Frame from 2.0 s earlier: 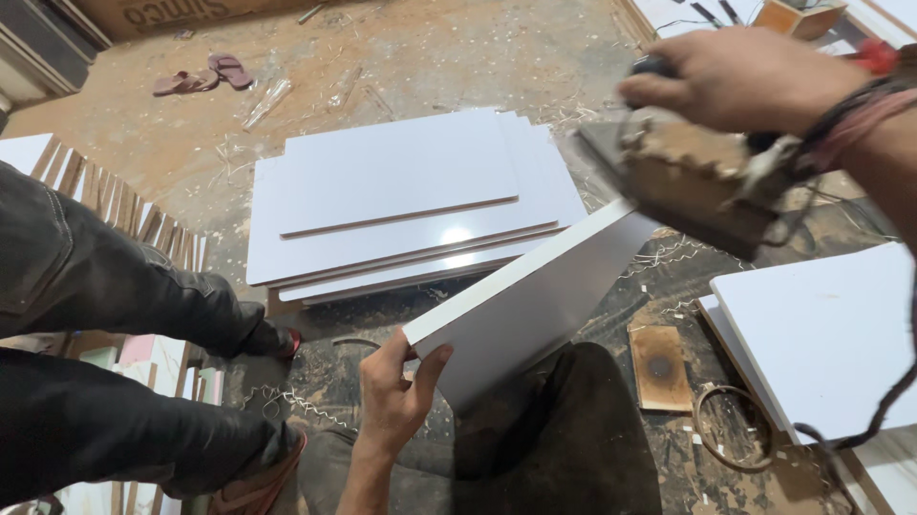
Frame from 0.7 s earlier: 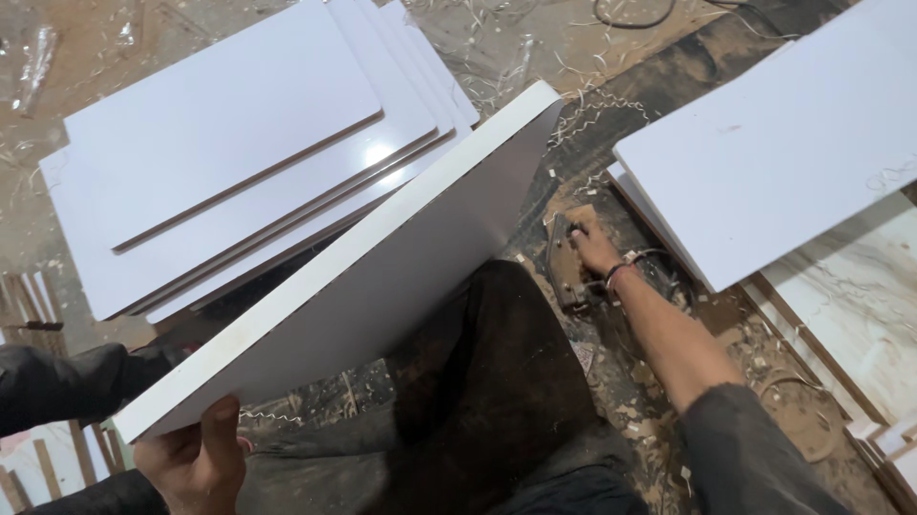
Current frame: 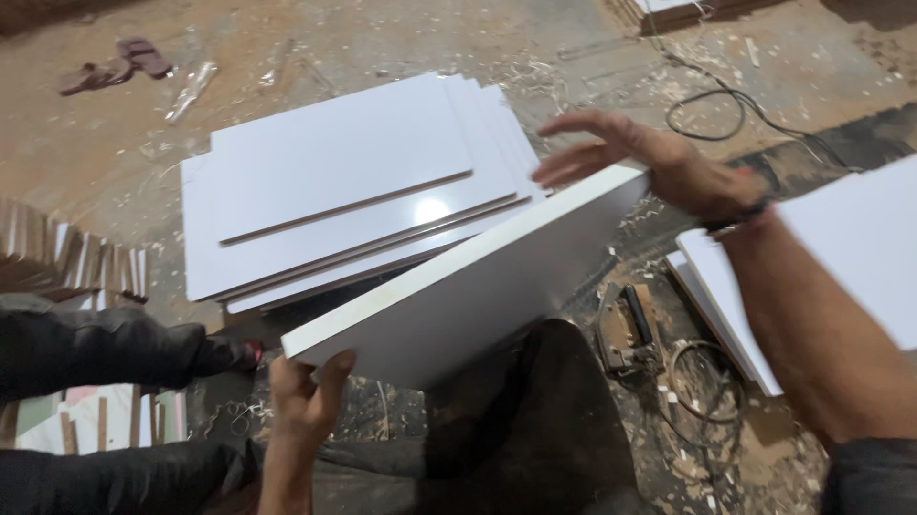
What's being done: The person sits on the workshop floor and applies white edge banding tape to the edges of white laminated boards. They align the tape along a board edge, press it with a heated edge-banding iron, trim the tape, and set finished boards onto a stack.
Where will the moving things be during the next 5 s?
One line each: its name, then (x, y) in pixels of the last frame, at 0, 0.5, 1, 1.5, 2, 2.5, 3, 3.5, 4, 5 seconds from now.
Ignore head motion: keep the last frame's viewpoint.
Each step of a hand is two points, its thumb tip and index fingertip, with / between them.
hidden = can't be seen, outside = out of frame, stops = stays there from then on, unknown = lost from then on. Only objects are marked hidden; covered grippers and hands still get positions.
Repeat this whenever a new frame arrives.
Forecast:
white laminated board: (473, 286) (530, 250) (485, 296) (509, 276) (486, 291) (545, 252) (507, 281) (471, 442) (455, 452) (470, 458)
left hand: (348, 351)/(353, 361) (383, 345)/(372, 320) (382, 337)/(373, 324) (331, 356)/(332, 326) (376, 342)/(368, 324) (374, 342)/(369, 322) (427, 368)/(415, 352) outside/(451, 514) outside (432, 379)/(411, 358)
right hand: (622, 126)/(551, 129) (258, 390)/(210, 304) (534, 151)/(526, 142) (144, 474)/(167, 405) (567, 117)/(551, 141) (213, 385)/(191, 297) (394, 354)/(358, 294) (682, 422)/(699, 371) (555, 460)/(566, 436) (543, 424)/(548, 423)

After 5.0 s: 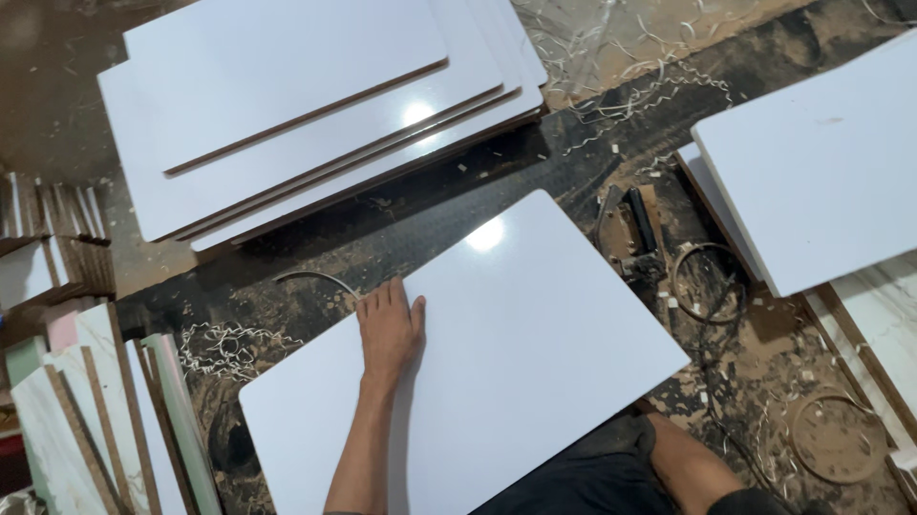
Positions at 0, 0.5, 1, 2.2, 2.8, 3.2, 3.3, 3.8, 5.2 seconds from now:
white laminated board: (466, 372) (450, 367) (473, 369) (470, 367) (466, 389) (467, 391) (464, 396) (464, 404) (458, 351)
flat metal trimming blade: hidden (688, 353) (793, 402) (783, 430) (690, 196) (665, 167) (668, 160) (767, 154) (178, 261)
left hand: (421, 298)/(396, 277) (415, 299)/(392, 277) (421, 312)/(392, 280) (420, 313)/(392, 279) (439, 312)/(400, 277) (447, 309)/(408, 276) (451, 311)/(414, 277) (492, 313)/(460, 275) (612, 352)/(614, 339)
right hand: (540, 331)/(545, 329) (691, 363)/(682, 368) (787, 424)/(785, 379) (730, 392)/(720, 378) (621, 185)/(614, 172) (613, 166)/(600, 162) (620, 170)/(607, 168) (686, 211)/(670, 209) (233, 353)/(235, 358)

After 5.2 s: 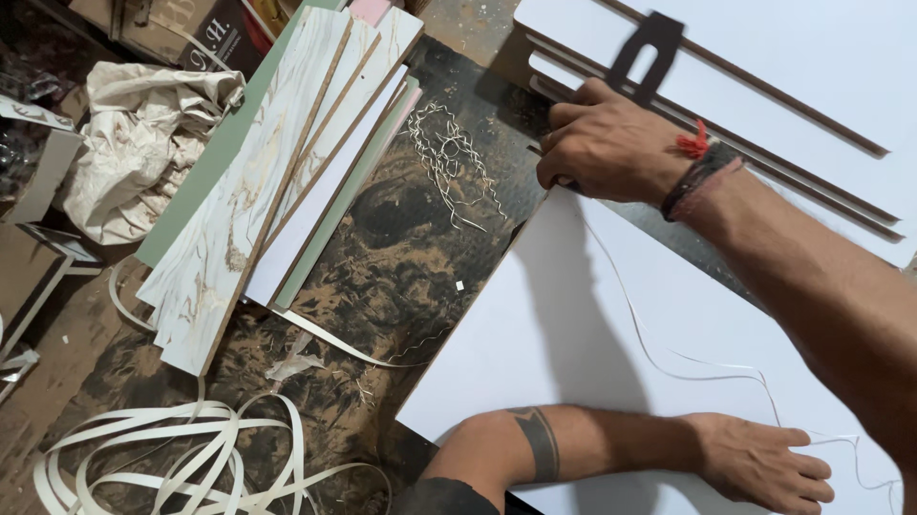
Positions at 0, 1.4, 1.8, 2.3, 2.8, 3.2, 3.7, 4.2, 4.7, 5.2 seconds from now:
white laminated board: (645, 358) (642, 345) (628, 344) (665, 390) (665, 390) (644, 380) (727, 394) outside outside outside
flat metal trimming blade: (638, 74) (381, 346) (496, 329) (772, 479) outside outside outside outside outside hidden
thin curly tape trimming: (702, 369) (702, 369) (702, 369) (652, 428) (695, 149) outside stops
left hand: (797, 514)/(812, 508) (767, 503)/(815, 488) (751, 438)/(763, 420) (612, 419)/(611, 417) outside (516, 193)/(498, 179) (552, 169)/(545, 175) (727, 291)/(714, 275) outside/(888, 365) (754, 359)/(749, 342)
right hand: (558, 178)/(549, 182) (393, 425)/(399, 425) (419, 405)/(390, 391) (792, 452)/(786, 437) outside/(757, 503) outside outside outside outside outside

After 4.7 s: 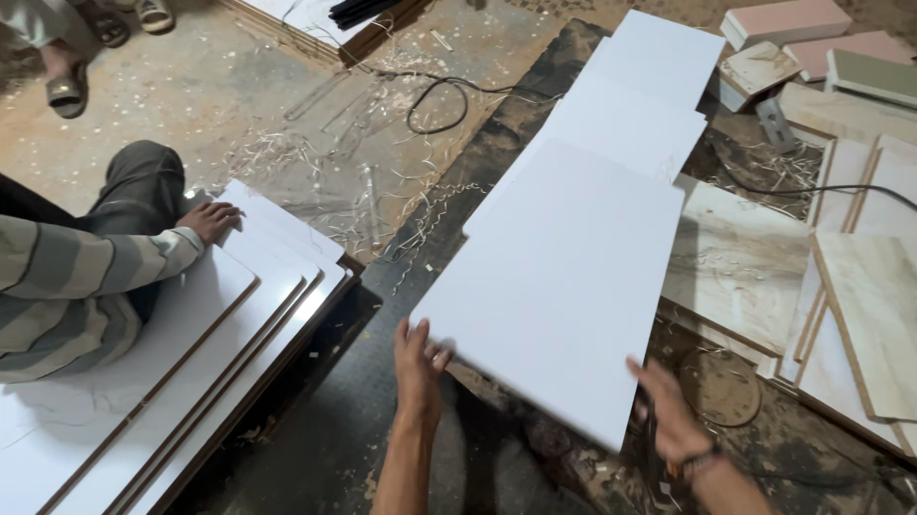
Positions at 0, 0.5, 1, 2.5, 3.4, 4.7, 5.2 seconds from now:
white laminated board: (556, 286) (600, 201) (550, 241) stops
white laminated board: (100, 379) (100, 379) (100, 379) (75, 383) (72, 385) outside outside
left hand: (422, 324)/(409, 318) (405, 413)/(399, 399) outside outside outside outside outside
right hand: (632, 364)/(643, 363) (634, 267)/(638, 270) (481, 356)/(479, 379) (247, 343)/(228, 291) (267, 397)/(232, 344) outside outside

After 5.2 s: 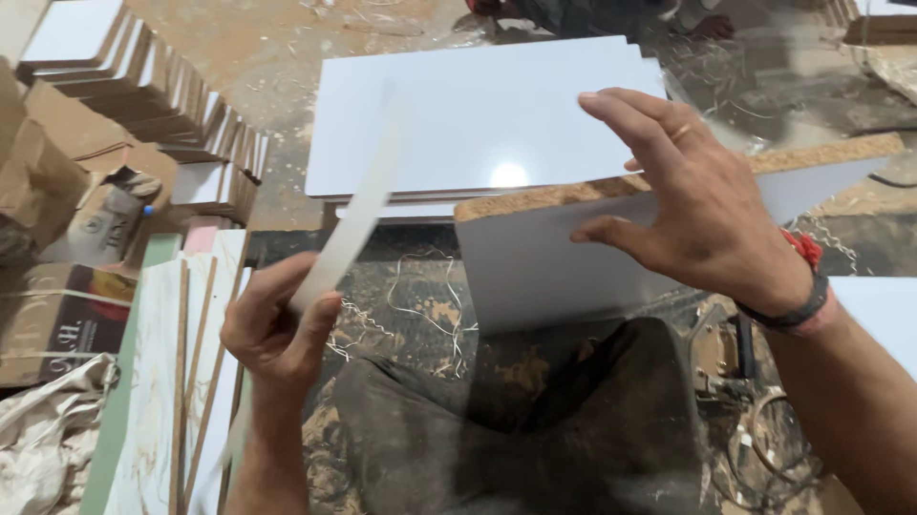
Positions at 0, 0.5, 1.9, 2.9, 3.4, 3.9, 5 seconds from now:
old electric iron: (724, 358) (724, 358) (724, 358) (724, 358) (724, 358) (712, 358) outside
white laminated board: (616, 243) (616, 242) (609, 241) (670, 272) (738, 263) (620, 256) (588, 269)
white edge banding tape: (351, 229) (652, 161) (632, 169) (571, 198) (588, 222) (581, 202) (548, 201)
left hand: (334, 300)/(317, 267) (521, 191)/(519, 161) (475, 209)/(467, 191) (778, 190)/(772, 180) (777, 218)/(779, 201) (789, 186)/(785, 175) (785, 185)/(770, 173)
right hand: (575, 238)/(593, 102) (727, 144)/(769, 37) (855, 156)/(836, 127) (856, 192)/(842, 165) (766, 268)/(773, 263) (714, 315)/(733, 287) outside

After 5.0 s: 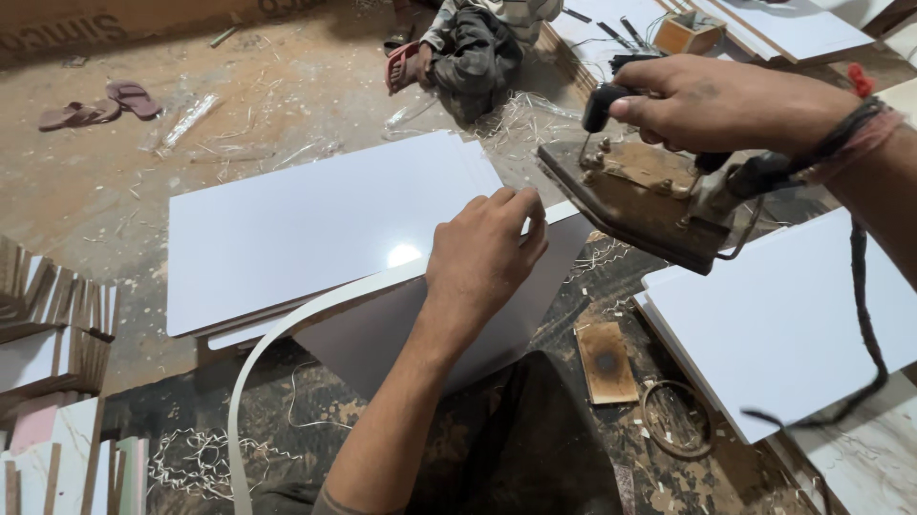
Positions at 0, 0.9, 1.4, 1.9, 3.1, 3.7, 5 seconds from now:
old electric iron: (645, 193) (553, 191) (515, 210) (258, 332) (284, 311) outside (4, 514)
white laminated board: (430, 329) (445, 319) (433, 326) (417, 345) (418, 340) (433, 348) (433, 352)
white edge banding tape: (380, 282) (433, 250) (409, 259) (322, 297) (326, 289) (267, 474) (278, 461)
left hand: (541, 226)/(530, 220) (387, 282)/(375, 281) (375, 286)/(364, 283) (312, 317)/(306, 303) (310, 314)/(305, 304) (330, 323)/(321, 315) (327, 327)/(320, 300)
right hand: (614, 108)/(623, 99) (551, 108)/(559, 103) (518, 119)/(540, 115) (328, 192)/(364, 183) (380, 167)/(406, 149) (269, 229)/(297, 196) (283, 242)/(309, 209)

